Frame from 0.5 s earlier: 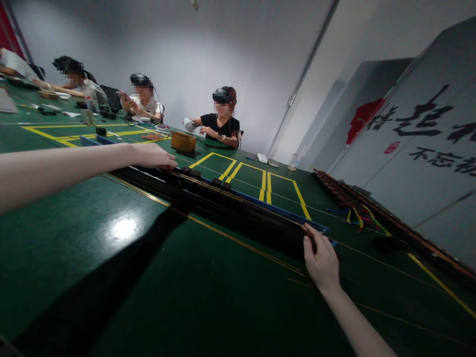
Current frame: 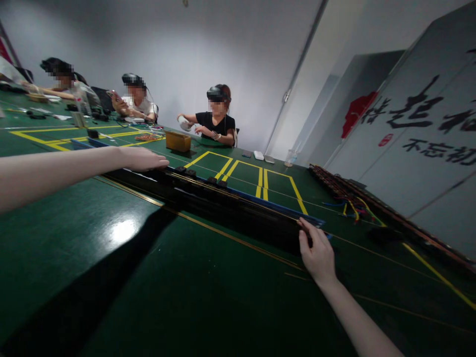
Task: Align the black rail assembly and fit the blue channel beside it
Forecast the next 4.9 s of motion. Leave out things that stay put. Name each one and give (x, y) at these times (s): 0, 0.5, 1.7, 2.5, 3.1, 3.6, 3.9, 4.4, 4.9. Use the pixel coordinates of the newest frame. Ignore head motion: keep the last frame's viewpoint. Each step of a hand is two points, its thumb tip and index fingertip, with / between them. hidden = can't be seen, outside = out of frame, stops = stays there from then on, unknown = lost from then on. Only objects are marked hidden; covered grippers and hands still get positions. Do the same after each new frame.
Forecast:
right hand: (301, 231)/(298, 219) (293, 232)/(289, 216) (299, 232)/(296, 219) (299, 232)/(297, 221) (291, 235)/(289, 219) (298, 231)/(299, 218) (310, 229)/(309, 221) (305, 230)/(303, 219) (305, 231)/(304, 220)

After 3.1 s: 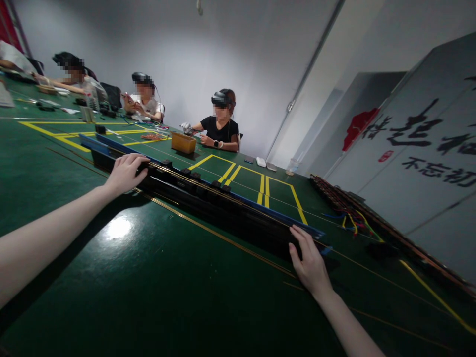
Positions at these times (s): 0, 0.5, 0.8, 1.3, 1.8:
right hand: (291, 245)/(289, 228) (298, 241)/(299, 228) (310, 240)/(309, 231) (305, 241)/(304, 229) (305, 241)/(305, 231)

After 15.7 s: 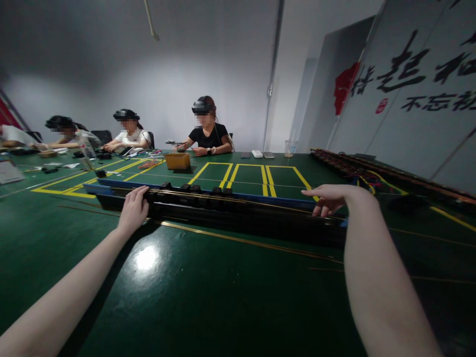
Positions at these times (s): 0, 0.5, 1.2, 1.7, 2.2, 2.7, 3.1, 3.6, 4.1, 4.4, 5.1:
long thin brass strip: (269, 203) (269, 203) (270, 203) (269, 201) (269, 202) (267, 202) (269, 204) (258, 202) (248, 201) (248, 202) (240, 200)
left hand: (147, 200)/(149, 187) (147, 200)/(149, 187) (150, 202)/(156, 188) (152, 203)/(158, 188) (151, 202)/(158, 189) (193, 212)/(202, 194) (189, 206)/(191, 190) (175, 201)/(179, 191) (166, 199)/(168, 190) (180, 208)/(186, 194) (173, 201)/(176, 192)
right hand: (298, 192)/(305, 204) (297, 190)/(307, 194) (287, 189)/(295, 190) (267, 194)/(271, 196) (249, 197)/(243, 193) (263, 190)/(262, 185) (309, 228)/(304, 208) (311, 243)/(304, 220) stops

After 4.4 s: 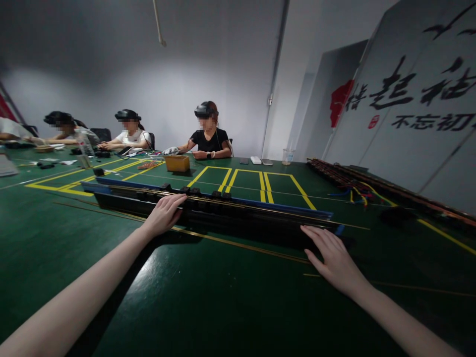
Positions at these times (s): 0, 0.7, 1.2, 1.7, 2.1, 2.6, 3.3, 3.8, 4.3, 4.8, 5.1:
long thin brass strip: (246, 206) (239, 204) (231, 203) (231, 203) (226, 203) (226, 203) (221, 202) stops
left hand: (179, 210)/(186, 197) (173, 203)/(176, 194) (167, 201)/(169, 191) (173, 203)/(177, 194) (166, 201)/(168, 192) (174, 206)/(182, 195) (171, 202)/(174, 194) (171, 202)/(174, 194) (171, 202)/(174, 194) (175, 206)/(183, 195) (176, 208)/(185, 195)
right hand: (306, 249)/(301, 227) (306, 249)/(301, 227) (306, 249)/(301, 227) (306, 249)/(301, 227) (320, 237)/(324, 217) (315, 240)/(314, 216) (300, 240)/(302, 214) (298, 238)/(299, 216) (298, 240)/(300, 213) (295, 242)/(297, 213) (295, 239)/(292, 213)

